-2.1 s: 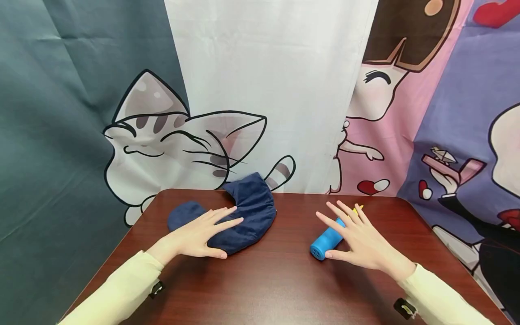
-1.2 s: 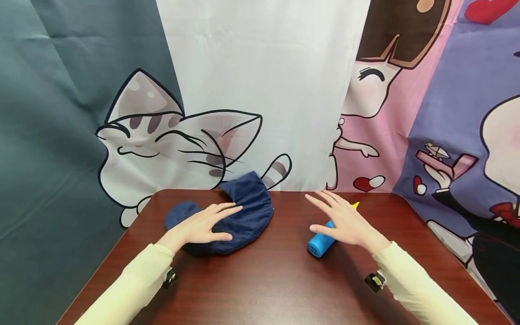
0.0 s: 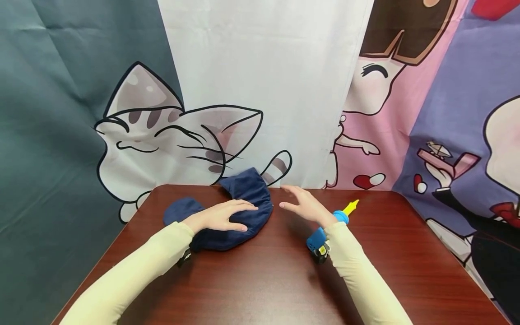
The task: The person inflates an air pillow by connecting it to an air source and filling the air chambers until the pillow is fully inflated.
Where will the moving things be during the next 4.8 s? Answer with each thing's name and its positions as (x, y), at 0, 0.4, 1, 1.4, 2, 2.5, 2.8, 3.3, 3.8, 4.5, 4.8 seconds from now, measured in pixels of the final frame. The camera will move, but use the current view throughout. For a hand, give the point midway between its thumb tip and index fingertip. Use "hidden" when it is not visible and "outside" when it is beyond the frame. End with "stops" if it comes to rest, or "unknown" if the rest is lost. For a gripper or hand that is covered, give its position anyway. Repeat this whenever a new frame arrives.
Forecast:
navy U-shaped inflatable neck pillow: (241, 218) (241, 218) (241, 221) (240, 225) (239, 227) stops
left hand: (251, 220) (250, 223) (250, 230) (253, 233) (255, 236) (255, 236) (255, 236) (255, 236) (255, 236) (258, 230) (258, 221)
right hand: (280, 196) (278, 189) (275, 191) (275, 196) (275, 204) (272, 209) stops

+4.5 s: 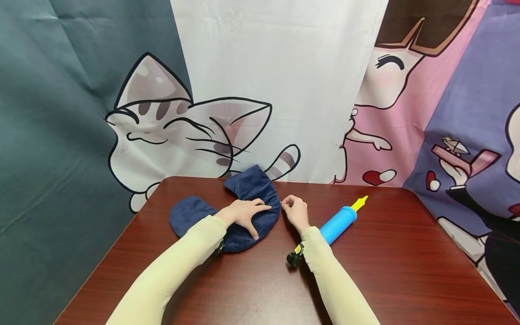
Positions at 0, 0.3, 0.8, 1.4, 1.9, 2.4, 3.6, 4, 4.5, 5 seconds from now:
left hand: (265, 224) (266, 215) (269, 211) (269, 212) (269, 212) (269, 212) (267, 214) (268, 213) (269, 231) (268, 227)
right hand: (282, 205) (282, 205) (282, 206) (282, 208) (281, 213) stops

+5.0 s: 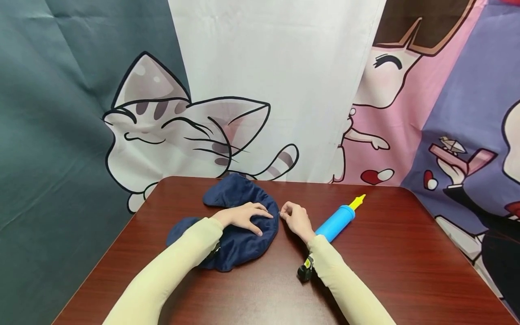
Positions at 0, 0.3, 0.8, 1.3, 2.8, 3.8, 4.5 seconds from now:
left hand: (266, 227) (267, 227) (268, 226) (268, 226) (270, 223) (264, 241) (269, 235)
right hand: (281, 215) (280, 220) (280, 221) (280, 228) (281, 233) (280, 237) (283, 231)

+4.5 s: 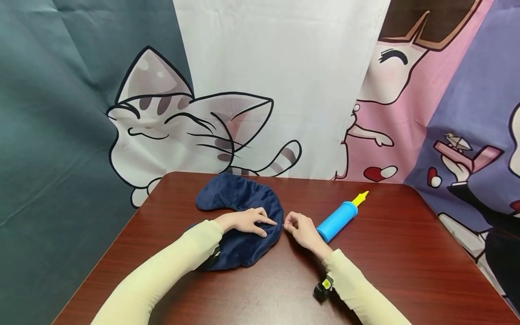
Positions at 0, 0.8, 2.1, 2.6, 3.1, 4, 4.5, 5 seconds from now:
left hand: (271, 231) (270, 230) (259, 238) (264, 235) (266, 236) (264, 239) (258, 242) (251, 244)
right hand: (285, 227) (280, 239) (280, 241) (281, 240) (279, 243) (279, 243) (281, 237) (283, 228)

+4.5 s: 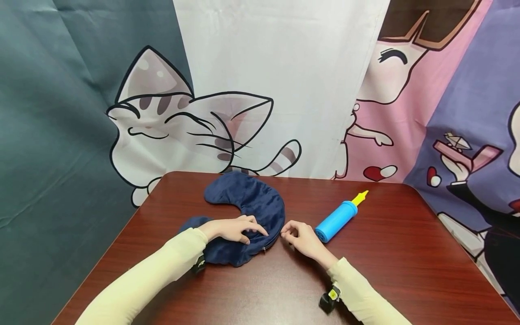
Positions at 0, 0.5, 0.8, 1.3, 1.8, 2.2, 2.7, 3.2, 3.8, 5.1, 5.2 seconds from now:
left hand: (258, 242) (251, 244) (245, 243) (242, 243) (236, 243) (245, 237) (256, 229) (255, 215) (248, 214) (251, 224) (252, 225)
right hand: (281, 236) (282, 228) (280, 225) (278, 222) (275, 223) stops

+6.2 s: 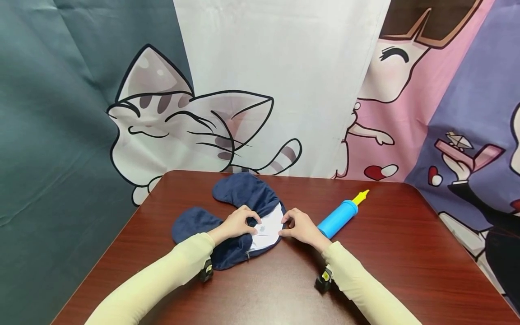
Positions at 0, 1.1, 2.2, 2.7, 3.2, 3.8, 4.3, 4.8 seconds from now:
right hand: (280, 230) (269, 227) (266, 231) stops

